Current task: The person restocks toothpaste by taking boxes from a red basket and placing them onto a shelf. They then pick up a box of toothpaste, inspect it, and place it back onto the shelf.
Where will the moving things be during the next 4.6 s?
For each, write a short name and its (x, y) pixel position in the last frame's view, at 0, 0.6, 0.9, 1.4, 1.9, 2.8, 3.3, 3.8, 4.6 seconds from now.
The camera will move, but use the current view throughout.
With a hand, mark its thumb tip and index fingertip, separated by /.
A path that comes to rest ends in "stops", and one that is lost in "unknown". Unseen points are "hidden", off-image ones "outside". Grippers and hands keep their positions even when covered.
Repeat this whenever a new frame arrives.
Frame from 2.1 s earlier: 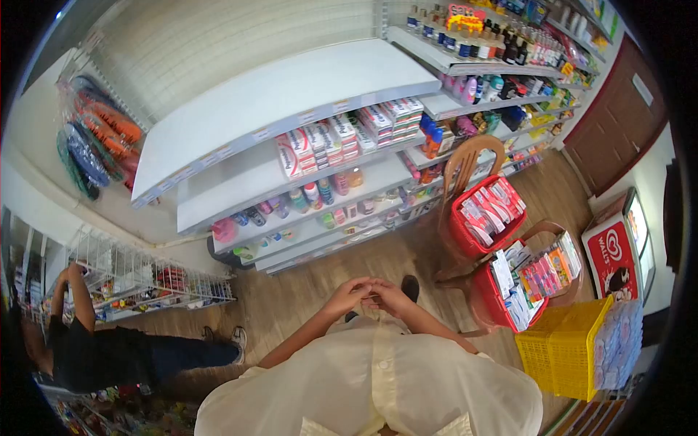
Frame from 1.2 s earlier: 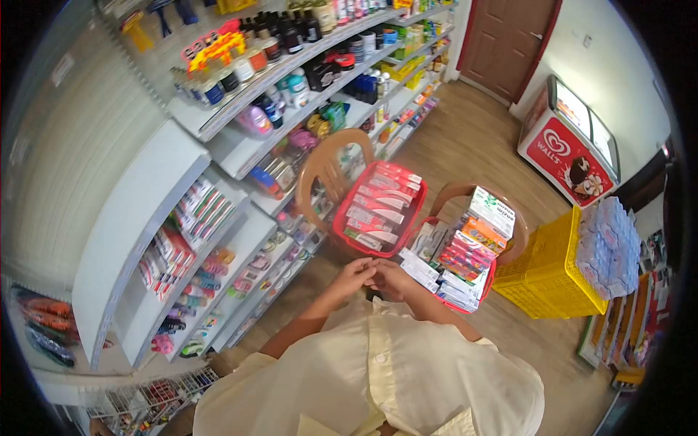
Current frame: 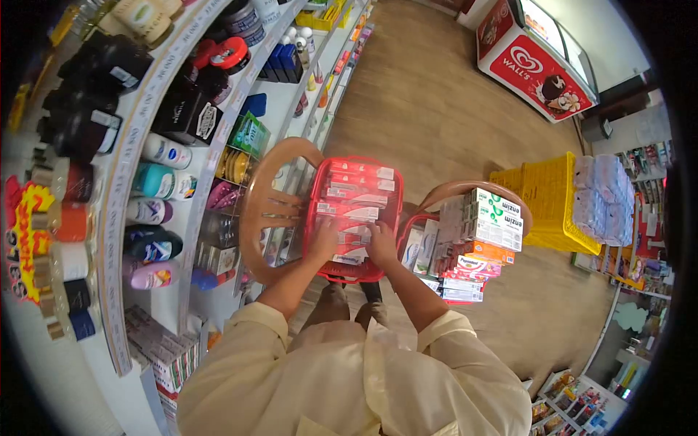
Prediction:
red and white Pepsodent toothpaste box: (351, 229) (342, 238) (337, 278) (321, 362) (287, 431) outside outside outside (203, 431)
left hand: (336, 231)/(337, 220) (327, 238)/(328, 220) (324, 255)/(311, 235) (318, 380)/(276, 361) outside outside outside outside outside/(201, 433)
right hand: (371, 238)/(370, 222) (366, 255)/(364, 239) (358, 307)/(349, 282) (358, 399)/(326, 361) outside/(285, 432) outside outside outside outside/(196, 430)

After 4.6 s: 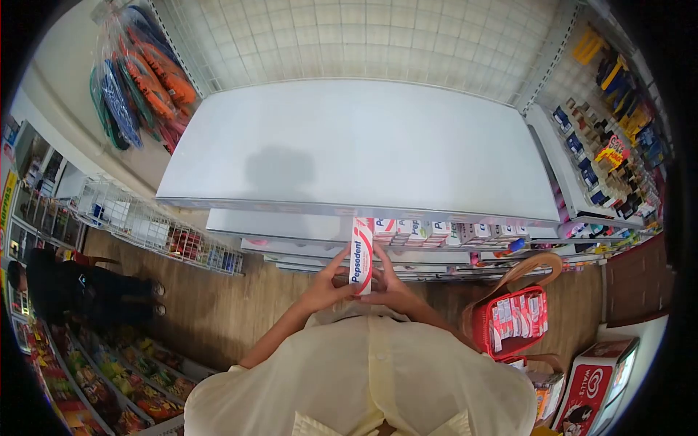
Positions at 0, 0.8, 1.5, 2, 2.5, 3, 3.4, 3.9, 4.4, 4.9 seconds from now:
red and white Pepsodent toothpaste box: (362, 251) (363, 244) (364, 238) (363, 234) (364, 229) stops
left hand: (357, 285)/(349, 244) (357, 264)/(349, 231) (358, 253)/(351, 224) (355, 249)/(349, 223) (357, 247)/(349, 225) (357, 248)/(350, 224) (355, 251)/(349, 227) (355, 263)/(349, 236) (362, 271)/(349, 233) (384, 269)/(369, 224)
right hand: (363, 296)/(373, 242) (362, 285)/(359, 260) (366, 274)/(363, 249) (365, 264)/(363, 240) (368, 248)/(364, 231) (368, 244)/(364, 225) (367, 243)/(365, 224) (368, 242)/(365, 223) (384, 247)/(386, 229) (392, 246)/(399, 219)

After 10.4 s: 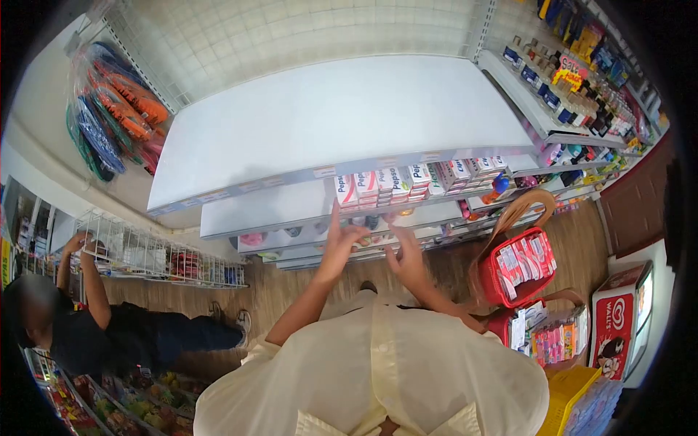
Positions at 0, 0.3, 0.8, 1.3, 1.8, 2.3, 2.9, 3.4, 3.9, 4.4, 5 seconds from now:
left hand: (358, 230)/(335, 203) (354, 256)/(345, 231) (354, 335)/(361, 338) (372, 323)/(378, 329) (495, 308)/(494, 313) (533, 307)/(532, 307) (522, 286)/(517, 285) (501, 265)/(493, 266) (502, 265)/(496, 262) (508, 266)/(500, 260) (523, 272)/(518, 263)
right hand: (391, 246)/(392, 224) (388, 278)/(391, 262) (354, 336)/(345, 332) (373, 340)/(368, 337) (487, 312)/(480, 305) (534, 305)/(530, 298) (529, 298)/(528, 291) (518, 287)/(522, 282) (508, 288)/(512, 283) (509, 284)/(509, 285) (524, 294)/(516, 294)

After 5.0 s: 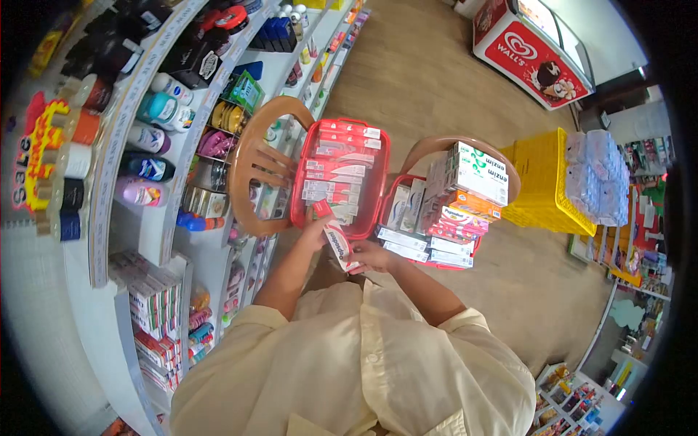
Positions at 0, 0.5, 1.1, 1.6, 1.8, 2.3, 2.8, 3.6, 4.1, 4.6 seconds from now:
red and white Pepsodent toothpaste box: (336, 235) (318, 274) (279, 336) (255, 394) (254, 413) (257, 424) (256, 424) (208, 417) (184, 412) (176, 402)
left hand: (332, 213)/(322, 203) (303, 253)/(287, 229) (246, 338)/(231, 317) (228, 400)/(216, 386) (231, 417)/(219, 406) (236, 431)/(222, 416) (244, 434)/(229, 417) (202, 426)/(189, 413) (176, 421)/(163, 402) (165, 411)/(158, 395)
right hand: (345, 255)/(344, 249) (349, 316)/(334, 291) (328, 352)/(299, 332) (296, 398)/(268, 385) (292, 419)/(267, 403) (292, 428)/(268, 418) (290, 429)/(268, 416) (243, 425)/(219, 410) (210, 423)/(190, 405) (197, 411)/(181, 392)

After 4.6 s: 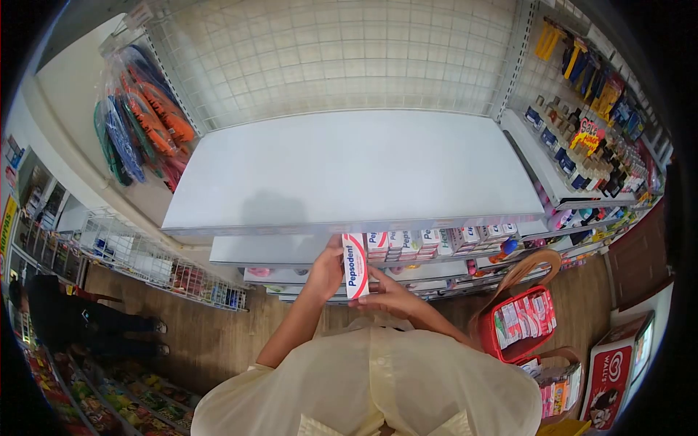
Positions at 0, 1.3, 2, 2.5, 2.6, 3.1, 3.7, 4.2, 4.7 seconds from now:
red and white Pepsodent toothpaste box: (356, 262) (358, 260) (358, 255) (358, 250) (358, 249) (358, 246) (358, 243) stops
left hand: (340, 246)/(353, 232) (349, 245)/(349, 235) (348, 246)/(349, 234) (349, 247)/(346, 237) (349, 247)/(347, 237) (351, 255)/(345, 238) (350, 252)/(345, 237) (351, 254)/(344, 237) (347, 272)/(346, 256)
right hand: (361, 297)/(358, 265) (363, 293)/(362, 263) (364, 281)/(364, 251) (364, 272)/(366, 246) (364, 268)/(367, 246) (366, 262)/(369, 246) (370, 254)/(370, 247) stops

